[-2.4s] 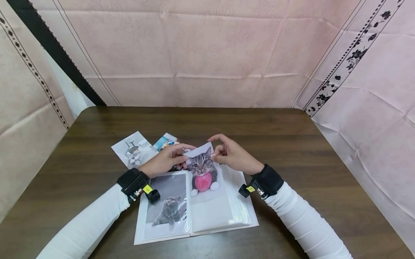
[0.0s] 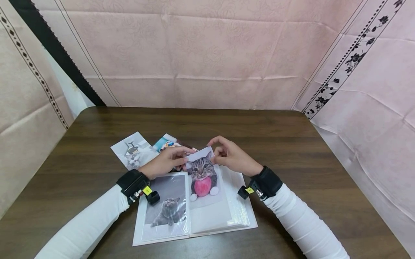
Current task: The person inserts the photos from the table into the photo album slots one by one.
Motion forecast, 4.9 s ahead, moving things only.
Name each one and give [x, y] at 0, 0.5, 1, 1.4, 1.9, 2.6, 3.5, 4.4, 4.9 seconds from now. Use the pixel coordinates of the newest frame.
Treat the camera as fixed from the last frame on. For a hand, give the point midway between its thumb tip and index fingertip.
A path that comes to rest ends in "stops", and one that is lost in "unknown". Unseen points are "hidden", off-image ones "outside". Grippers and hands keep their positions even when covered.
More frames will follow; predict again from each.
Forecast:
photo of a tabby cat with a pink heart: [202, 176] [202, 176] [202, 177] [203, 179] [203, 182] [204, 186] [205, 190] [206, 193] [206, 194]
left hand: [190, 156] [189, 157] [189, 158] [189, 159] [190, 162] [191, 164] [192, 166] [193, 167] [193, 169]

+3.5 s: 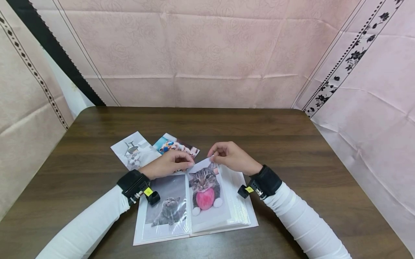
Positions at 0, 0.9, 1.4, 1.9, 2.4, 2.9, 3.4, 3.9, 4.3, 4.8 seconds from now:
photo of a tabby cat with a pink heart: [205, 189] [206, 192] [206, 193] [201, 191] [198, 192] [194, 191] hidden hidden hidden hidden
left hand: [192, 165] [194, 167] [193, 169] [189, 169] [188, 166] [188, 158] [179, 153] [175, 162] [168, 169] [165, 173]
right hand: [208, 159] [208, 159] [207, 157] [205, 152] [203, 161] [197, 169] [198, 168] [199, 167] [198, 165] [191, 155]

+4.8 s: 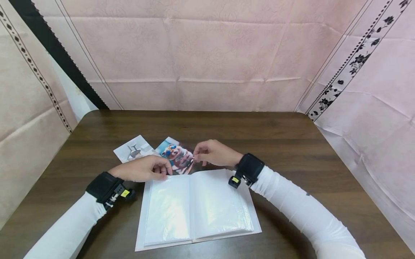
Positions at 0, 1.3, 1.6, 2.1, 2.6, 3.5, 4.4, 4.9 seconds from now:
photo of a hamster in sunglasses: [177, 155] [177, 156] [177, 156] [176, 154] [181, 150] [178, 147] [178, 143] [175, 141]
right hand: [194, 158] [173, 149] [173, 152] [175, 152] [182, 142] [181, 139] [184, 140] [185, 142]

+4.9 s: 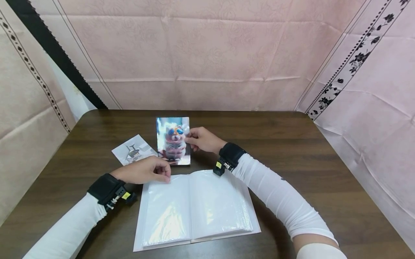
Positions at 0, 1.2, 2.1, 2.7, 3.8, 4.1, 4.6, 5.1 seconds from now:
photo of a hamster in sunglasses: [174, 141] [177, 141] [175, 147] [171, 148] [167, 149] stops
left hand: [168, 180] [157, 177] [154, 175] [154, 173] stops
right hand: [184, 142] [187, 140] [185, 145] [183, 147] [178, 148] [178, 148] [178, 150] [179, 153]

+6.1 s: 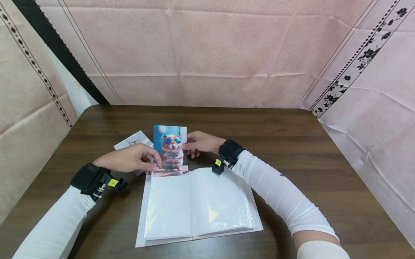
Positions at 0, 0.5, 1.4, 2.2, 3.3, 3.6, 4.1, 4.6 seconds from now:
photo of a hamster in sunglasses: [171, 150] [171, 152] [173, 155] [173, 157] [173, 161] [173, 163] [173, 165] [173, 168]
right hand: [181, 147] [179, 132] [181, 136] [181, 138] [180, 141] [180, 142] [179, 145] [179, 147]

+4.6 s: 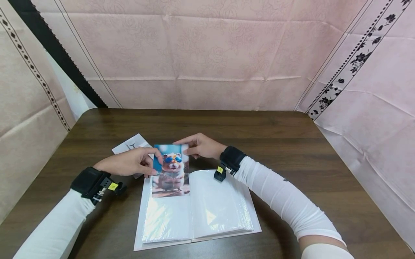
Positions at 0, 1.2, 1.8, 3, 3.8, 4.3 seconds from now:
photo of a hamster in sunglasses: [171, 170] [171, 174] [171, 176] [171, 181] [170, 184] [169, 187]
left hand: [158, 169] [162, 159] [162, 160] [163, 163] stops
right hand: [177, 149] [180, 153] [180, 155] [183, 160] [183, 162] [183, 163]

